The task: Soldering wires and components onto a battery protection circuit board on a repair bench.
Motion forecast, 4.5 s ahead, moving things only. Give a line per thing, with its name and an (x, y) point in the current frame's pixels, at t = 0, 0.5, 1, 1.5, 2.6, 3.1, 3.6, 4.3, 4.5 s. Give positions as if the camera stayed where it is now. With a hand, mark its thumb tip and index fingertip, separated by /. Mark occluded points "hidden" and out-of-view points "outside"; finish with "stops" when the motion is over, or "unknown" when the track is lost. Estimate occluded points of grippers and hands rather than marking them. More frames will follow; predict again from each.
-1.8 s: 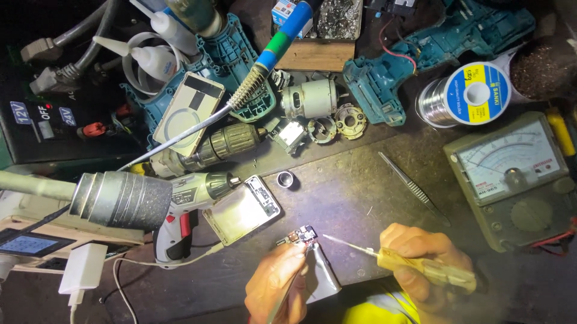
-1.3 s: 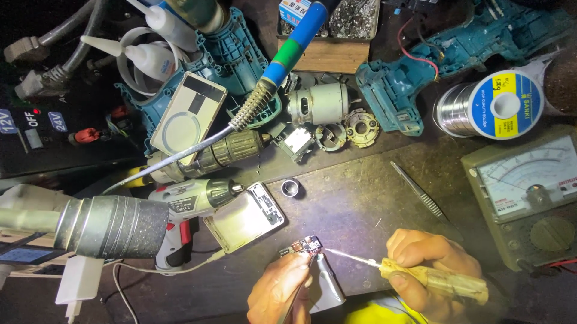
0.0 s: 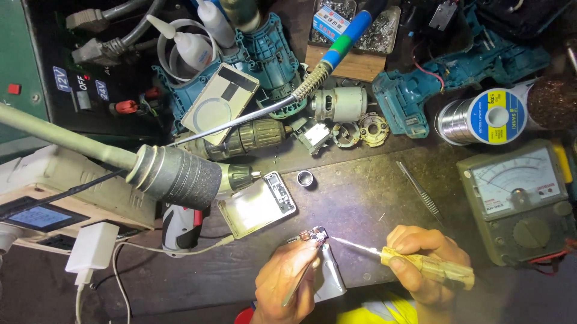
metal tweezers: (299, 279) (297, 278) (300, 280) (308, 295) (304, 289) (302, 288) (301, 286) stops
left hand: (308, 265)/(314, 249) (307, 265)/(313, 250) (307, 264)/(314, 251) (307, 286)/(321, 268) (301, 278)/(318, 261) (300, 277)/(315, 258) (306, 275)/(315, 256) (311, 264)/(314, 254) (310, 264)/(314, 252)

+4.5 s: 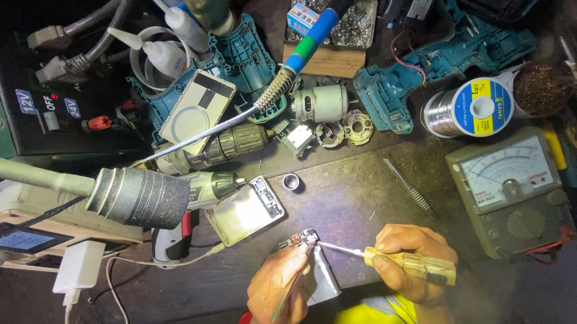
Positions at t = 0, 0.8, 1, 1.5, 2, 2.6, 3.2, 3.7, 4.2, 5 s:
metal tweezers: (288, 289) (287, 284) (287, 283) (287, 281) (288, 281) (288, 283) (288, 283) (289, 284) (299, 272) (297, 274)
left hand: (300, 270)/(304, 257) (297, 269)/(304, 254) (297, 269)/(304, 255) (299, 268)/(303, 253) (299, 269)/(303, 250) (298, 269)/(303, 253) (298, 268)/(303, 254) (300, 269)/(305, 254) (305, 258)/(308, 244) (307, 255)/(307, 249)
right hand: (375, 257)/(382, 251) (378, 257)/(383, 250) (377, 258)/(384, 251) (377, 257)/(384, 251) (377, 258)/(384, 251) (370, 255)/(379, 249) (366, 255)/(375, 249) (364, 257)/(373, 250) (370, 252)/(383, 246) (364, 252)/(375, 245)

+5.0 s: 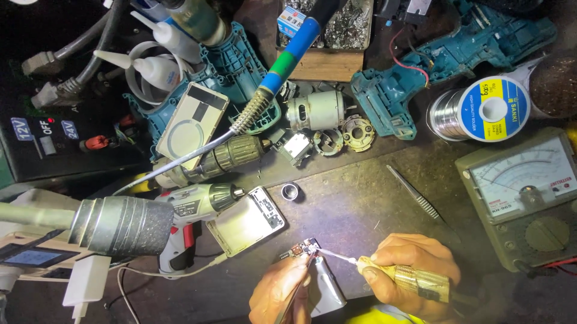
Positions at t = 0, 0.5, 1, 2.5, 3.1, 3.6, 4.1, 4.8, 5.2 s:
yellow-handled screwdriver-like tool: (385, 271) (382, 272) (381, 272) (389, 277) (407, 278) stops
right hand: (361, 271)/(373, 264) (358, 273)/(369, 264) (357, 273)/(367, 265) (365, 276)/(377, 270) (393, 276)/(399, 267) stops

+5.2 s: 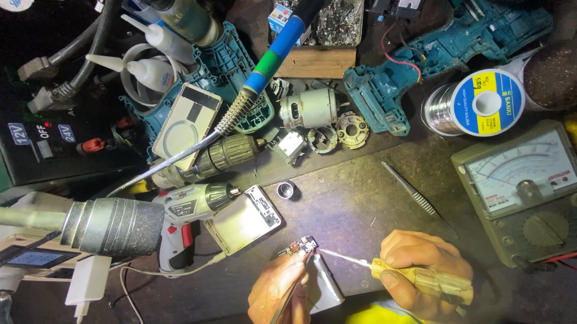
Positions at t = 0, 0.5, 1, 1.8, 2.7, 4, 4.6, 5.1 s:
yellow-handled screwdriver-like tool: (398, 274) (399, 273) (396, 275) (391, 263) (399, 270) (395, 257) stops
metal tweezers: (289, 293) (290, 294) outside outside outside outside outside outside
left hand: (302, 273)/(303, 263) (303, 273)/(303, 263) (324, 310)/(320, 298) (343, 318)/(342, 313) (321, 323)/(323, 314) (335, 315)/(338, 301) (336, 310)/(336, 302) (333, 310)/(333, 299)
right hand: (384, 272)/(387, 263) (383, 273)/(388, 264) (373, 298)/(373, 264) (362, 278)/(378, 256) (367, 281)/(378, 258) (366, 268)/(378, 243) (363, 273)/(377, 247) (364, 273)/(377, 247)

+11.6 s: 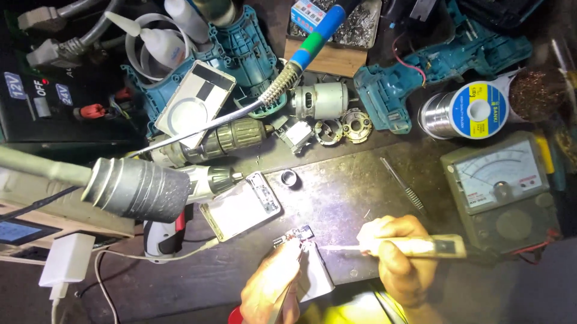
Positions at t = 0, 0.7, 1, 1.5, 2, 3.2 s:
yellow-handled screwdriver-like tool: (397, 247) (383, 242) (378, 244) stops
metal tweezers: (282, 297) (293, 291) (293, 289) hidden hidden hidden
left hand: (297, 273)/(297, 263) (307, 272)/(303, 260) (306, 266)/(304, 260) stops
right hand: (381, 244)/(382, 235) (362, 238)/(365, 230) (358, 240)/(361, 231) (358, 240)/(360, 231) (357, 239)/(360, 230) (351, 240)/(356, 230)

